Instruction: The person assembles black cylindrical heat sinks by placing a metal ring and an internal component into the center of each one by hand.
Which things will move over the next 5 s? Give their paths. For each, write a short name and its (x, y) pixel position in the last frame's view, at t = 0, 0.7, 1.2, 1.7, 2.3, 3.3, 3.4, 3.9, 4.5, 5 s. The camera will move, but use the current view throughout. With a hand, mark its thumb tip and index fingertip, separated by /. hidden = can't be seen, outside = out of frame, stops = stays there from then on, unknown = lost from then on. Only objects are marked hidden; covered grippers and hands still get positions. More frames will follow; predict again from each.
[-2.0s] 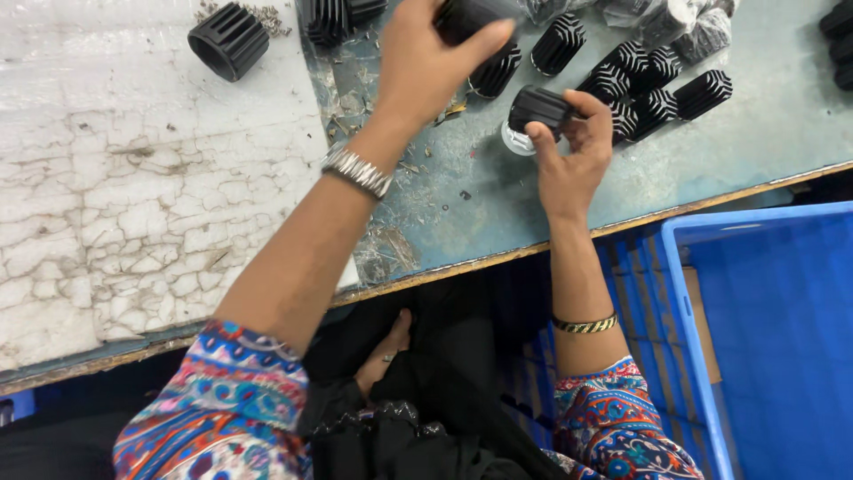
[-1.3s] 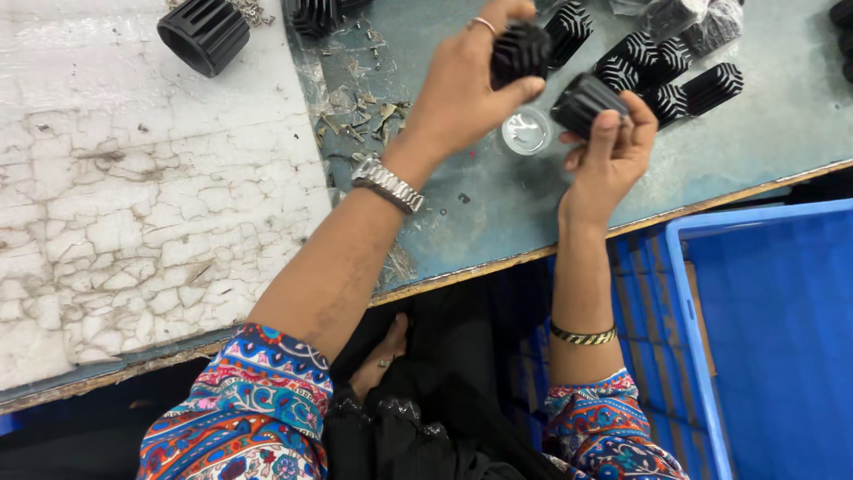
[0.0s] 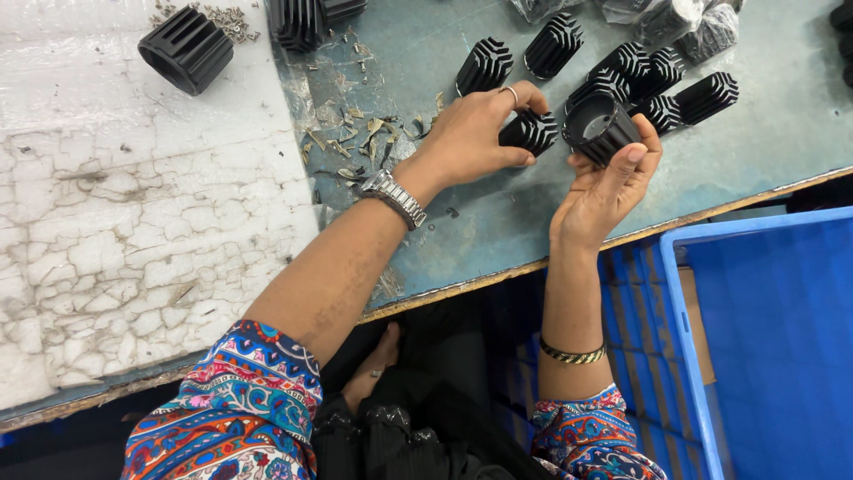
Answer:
black finned cylindrical heat sink: (528, 133) (518, 152) stops
black finned cylindrical heat sink: (602, 129) (434, 108) (361, 106) (365, 114) (368, 127) (360, 137) (358, 134) (341, 111) (362, 116) (368, 123)
left hand: (533, 164)/(541, 106) (437, 121)/(442, 77) (357, 123)/(354, 74) (370, 122)/(351, 82) (376, 155)/(364, 97) (380, 172)/(371, 137) (379, 172)/(370, 141) (356, 151)/(343, 84) (372, 142)/(360, 87) (371, 141)/(369, 91)
right hand: (643, 152)/(637, 118) (442, 64)/(444, 68) (379, 92)/(380, 84) (383, 96)/(379, 82) (400, 108)/(395, 107) (391, 80)/(394, 77) (394, 72)/(399, 70) (398, 115)/(393, 105) (393, 87)/(390, 97) (400, 84)/(406, 87)

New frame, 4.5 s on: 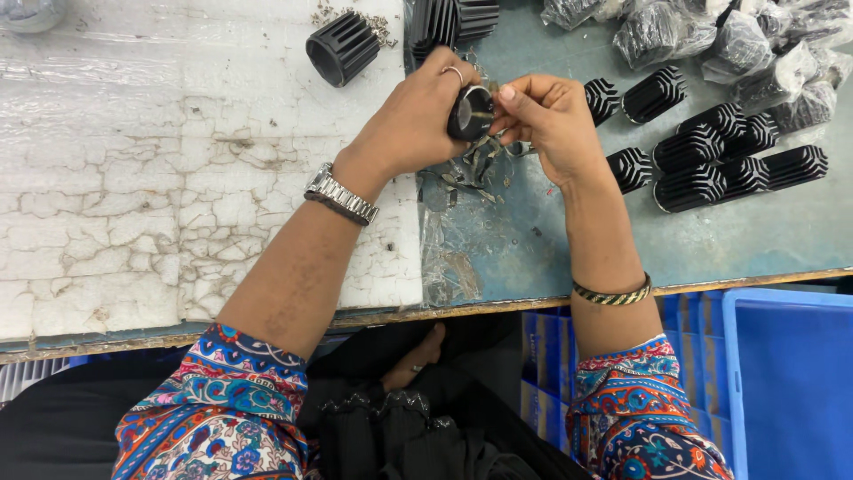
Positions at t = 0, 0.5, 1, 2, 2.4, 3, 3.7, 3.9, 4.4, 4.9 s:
left hand: (472, 139)/(475, 85) (470, 138)/(483, 90) (468, 142)/(470, 76) (485, 156)/(463, 101) (483, 153)/(475, 86) (465, 145)/(459, 94) (475, 149)/(462, 95) (473, 148)/(461, 95) (475, 143)/(461, 92) (477, 138)/(466, 85)
right hand: (504, 90)/(497, 100) (511, 88)/(515, 92) (484, 111)/(480, 85) (484, 109)/(481, 90) (504, 93)/(495, 77) (493, 112)/(485, 108) (484, 105)/(479, 90) (485, 104)/(478, 85) (487, 101)/(479, 88) (499, 90)/(490, 86)

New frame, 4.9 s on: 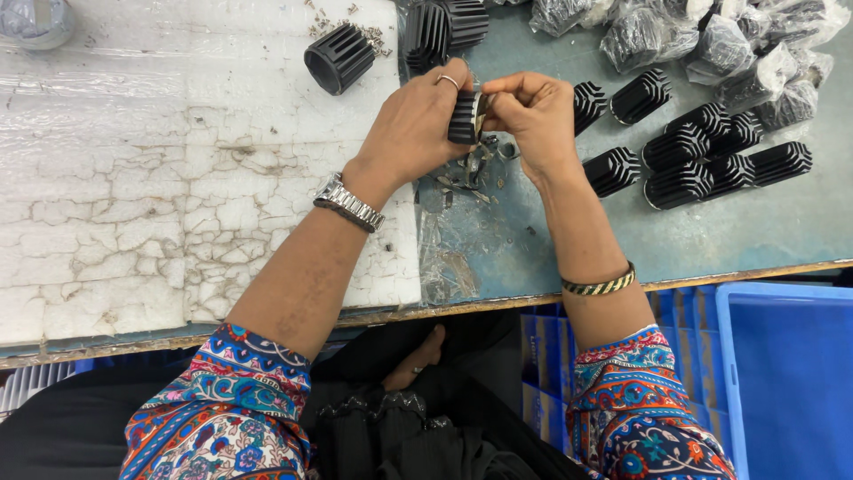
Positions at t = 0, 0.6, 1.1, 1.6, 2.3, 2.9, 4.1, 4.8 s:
black finned cylindrical heat sink: (462, 117) (464, 119) (465, 119) (464, 124) (444, 92) (465, 121) stops
left hand: (473, 140)/(461, 88) (472, 141)/(458, 91) (470, 142)/(456, 89) (471, 152)/(460, 94) (457, 118)/(440, 62) (473, 160)/(460, 95) (455, 141)/(452, 91) (447, 126)/(454, 82)
right hand: (493, 93)/(484, 88) (478, 110)/(471, 87) (478, 103)/(474, 87) (489, 108)/(476, 98) (490, 107)/(480, 113) (474, 109)/(476, 101) (477, 105)/(478, 99) (482, 102)/(474, 90)

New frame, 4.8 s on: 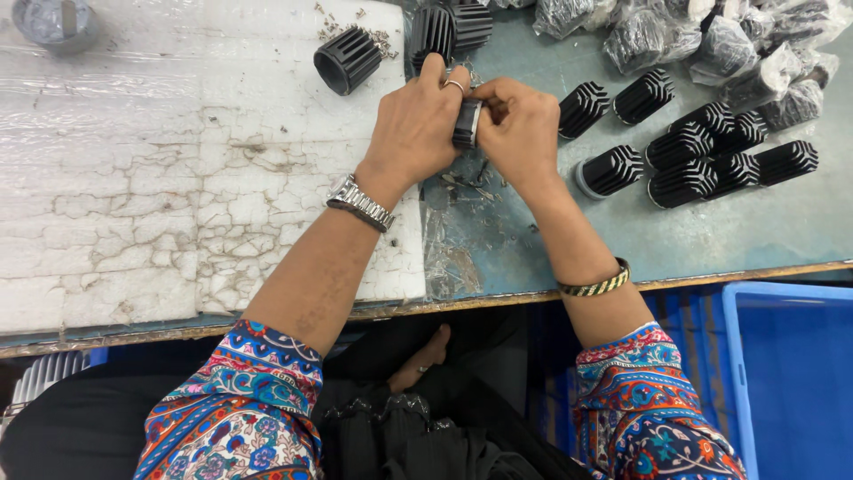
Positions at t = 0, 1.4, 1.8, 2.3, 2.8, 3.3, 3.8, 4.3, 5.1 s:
black finned cylindrical heat sink: (465, 123) (463, 117) (465, 114) (465, 111) (452, 112) (440, 99) (442, 98) (446, 100) (452, 92)
left hand: (450, 129)/(457, 86) (473, 156)/(468, 89) (485, 149)/(464, 89) (482, 148)/(465, 86) (469, 157)/(467, 96) (458, 144)/(450, 78) (456, 139)/(460, 76) (460, 142)/(463, 80) (469, 137)/(474, 77)
right hand: (485, 105)/(477, 94) (484, 100)/(480, 89) (478, 99)/(482, 88) (480, 95)/(483, 85) (492, 102)/(484, 95) (516, 88)/(509, 86) (485, 95)/(478, 87) (481, 94)/(473, 90) (492, 85)/(480, 83)

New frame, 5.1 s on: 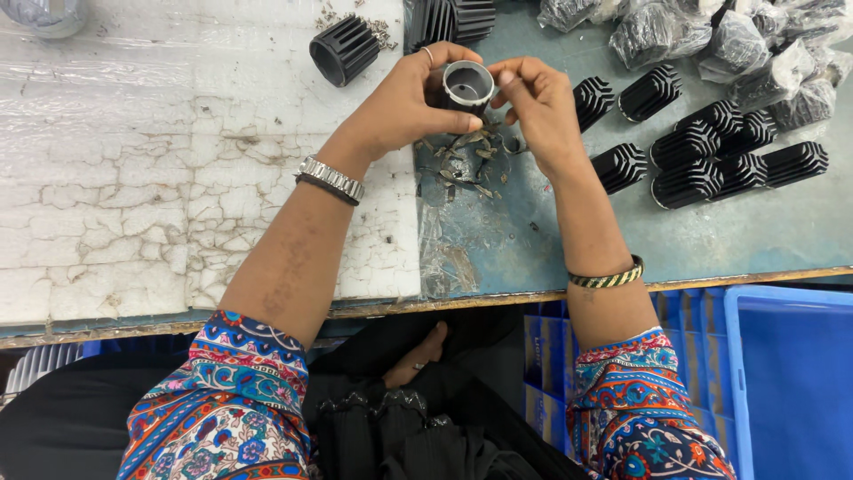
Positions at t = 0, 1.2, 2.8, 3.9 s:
black finned cylindrical heat sink: (460, 88) (465, 81) (619, 66) (619, 66)
black finned cylindrical heat sink: (435, 23) (435, 23) hidden (469, 54)
left hand: (474, 131)/(480, 70) (480, 105)/(480, 38) unknown
right hand: (499, 79)/(487, 77) (493, 110)/(480, 116) (542, 89)/(538, 73) (459, 59)/(489, 36)

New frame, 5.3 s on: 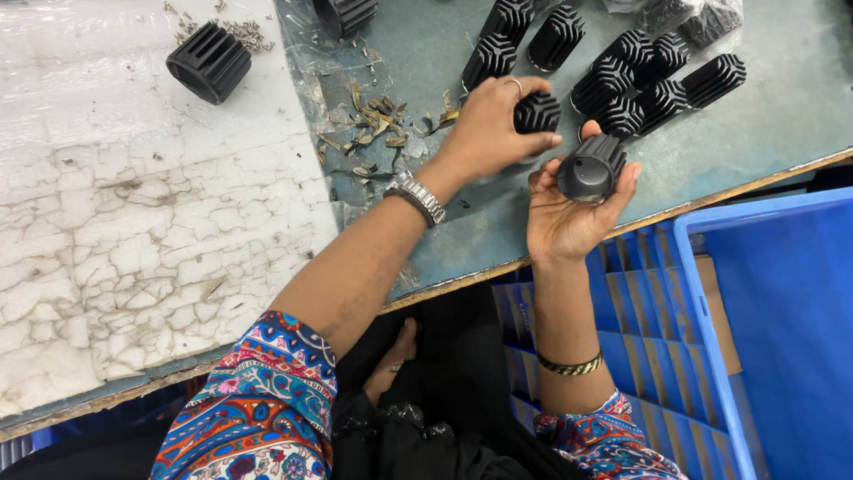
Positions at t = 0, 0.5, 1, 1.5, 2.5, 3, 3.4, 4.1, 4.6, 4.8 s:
black finned cylindrical heat sink: (536, 115) (534, 103) (546, 117) (540, 117) (535, 102) (545, 114) (536, 120) (511, 49) (512, 58) (508, 92)
black finned cylindrical heat sink: (592, 169) (600, 174) (613, 169) (607, 177) (607, 168) (609, 165) (609, 160) (576, 126) (529, 126) (516, 142)
left hand: (556, 140)/(542, 84) (548, 111)/(529, 67) (553, 123)/(539, 73) (533, 92)/(547, 71) (559, 90)/(536, 75) (557, 124)/(555, 89) (554, 87)/(528, 86) (471, 32)/(492, 59) (468, 36)/(497, 66) (481, 50)/(498, 81)
right hand: (643, 170)/(591, 126) (654, 178)/(603, 130) (648, 188)/(637, 147) (641, 192)/(637, 152) (638, 186)/(643, 148) (630, 182)/(650, 150) (624, 177)/(657, 147) (571, 127)/(612, 90) (506, 133)/(546, 86) (529, 132)/(560, 107)

